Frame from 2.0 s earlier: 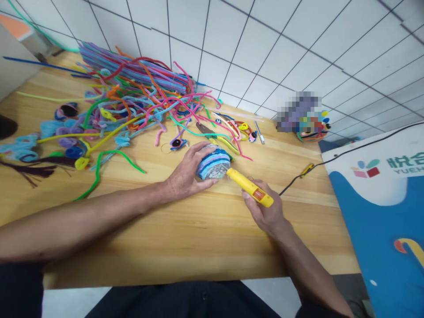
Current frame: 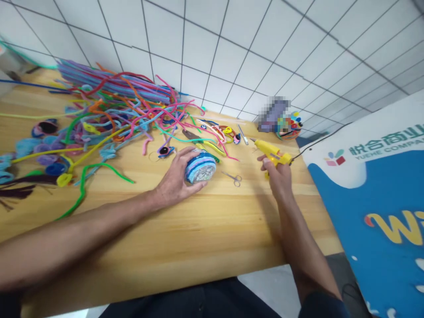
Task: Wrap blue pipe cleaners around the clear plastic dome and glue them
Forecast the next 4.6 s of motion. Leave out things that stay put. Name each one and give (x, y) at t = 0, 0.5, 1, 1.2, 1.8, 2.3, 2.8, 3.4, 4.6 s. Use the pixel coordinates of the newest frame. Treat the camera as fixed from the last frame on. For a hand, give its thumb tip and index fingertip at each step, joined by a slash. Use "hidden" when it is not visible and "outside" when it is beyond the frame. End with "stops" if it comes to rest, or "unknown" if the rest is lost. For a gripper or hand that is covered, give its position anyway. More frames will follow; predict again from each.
yellow hot glue gun: (272, 153) (268, 157) (267, 163) stops
light blue pipe cleaner: hidden hidden hidden hidden hidden hidden (95, 65) (83, 32) (164, 101)
left hand: (205, 181)/(201, 153) (206, 184)/(203, 156) (209, 185)/(200, 150) (205, 181)/(199, 150) (195, 164)/(196, 144) (121, 103)/(129, 107) (90, 73)/(98, 85) (57, 24)/(64, 36) (156, 119)/(160, 121)
right hand: (263, 159)/(260, 161) (263, 159)/(268, 158) (230, 171)/(236, 161) (221, 180)/(225, 170) (209, 187)/(215, 169) (212, 186)/(215, 171) (211, 185)/(214, 171) (212, 185)/(214, 171) (161, 49)/(172, 70)

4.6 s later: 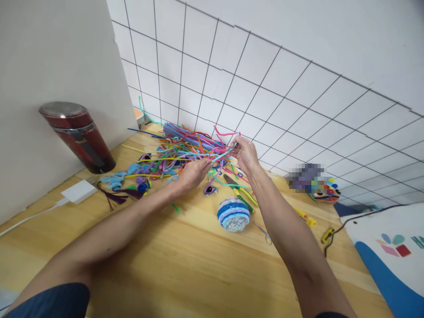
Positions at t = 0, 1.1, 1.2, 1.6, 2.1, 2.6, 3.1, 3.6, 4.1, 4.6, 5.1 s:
light blue pipe cleaner: (221, 156) (236, 152) (251, 150) (288, 171) (252, 174) (255, 183) (253, 187) (258, 186) (266, 181) (297, 193) (293, 191)
left hand: (210, 165)/(211, 167) (202, 162)/(199, 168) (197, 161)/(196, 166) (197, 155)/(192, 141) (248, 167)/(246, 160) (248, 184)/(245, 186) (246, 188)/(238, 192) (239, 191)/(232, 195) (239, 187)/(230, 192) (254, 197)/(248, 202) (255, 194)/(247, 198)
right hand: (233, 131)/(234, 141) (276, 125)/(275, 129) (289, 128)/(289, 130) (292, 138)/(291, 139) (258, 172)/(255, 172) (263, 183)/(259, 186) (260, 189)/(257, 193) (264, 181)/(261, 183) (272, 179)/(264, 177) (268, 192)/(259, 195) (262, 189)/(257, 194)

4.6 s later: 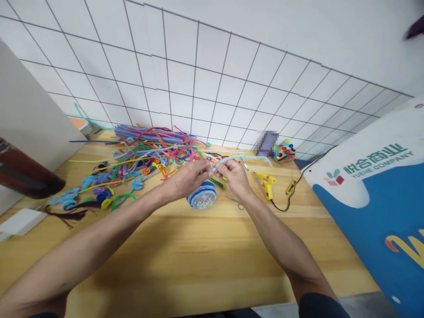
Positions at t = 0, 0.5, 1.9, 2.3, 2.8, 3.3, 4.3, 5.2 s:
light blue pipe cleaner: (242, 157) (241, 157) (237, 161) (231, 162) (240, 172) (233, 178) (238, 171) (229, 174)
left hand: (210, 172)/(206, 178) (211, 169)/(206, 175) (207, 169)/(201, 177) (205, 171)/(199, 178) (201, 208)/(205, 181) (205, 200)/(203, 175) stops
right hand: (214, 162)/(215, 170) (212, 162)/(214, 169) (211, 164)/(213, 171) (210, 165)/(212, 171) (214, 177)/(216, 180) (211, 182)/(212, 185) stops

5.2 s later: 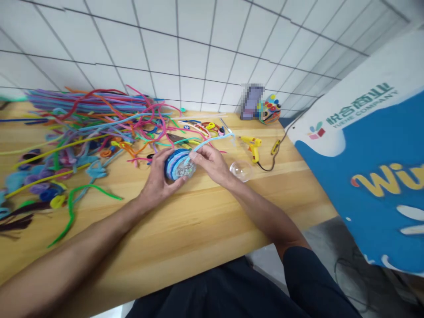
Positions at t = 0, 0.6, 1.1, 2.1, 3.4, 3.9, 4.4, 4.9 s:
light blue pipe cleaner: (211, 140) (208, 146) (208, 148) (209, 152) stops
left hand: (187, 177)/(177, 151) (188, 176)/(178, 151) (183, 173)/(179, 151) (177, 169)/(178, 153) (175, 168)/(179, 154) (175, 168)/(180, 154) (184, 171)/(181, 151) (182, 172)/(179, 152)
right hand: (187, 153)/(193, 158) (182, 160)/(187, 160) (182, 160)/(187, 163) (183, 162)/(190, 164) (184, 162)/(190, 164) (182, 162)/(190, 163) (181, 164)/(188, 164) (185, 161)/(191, 162)

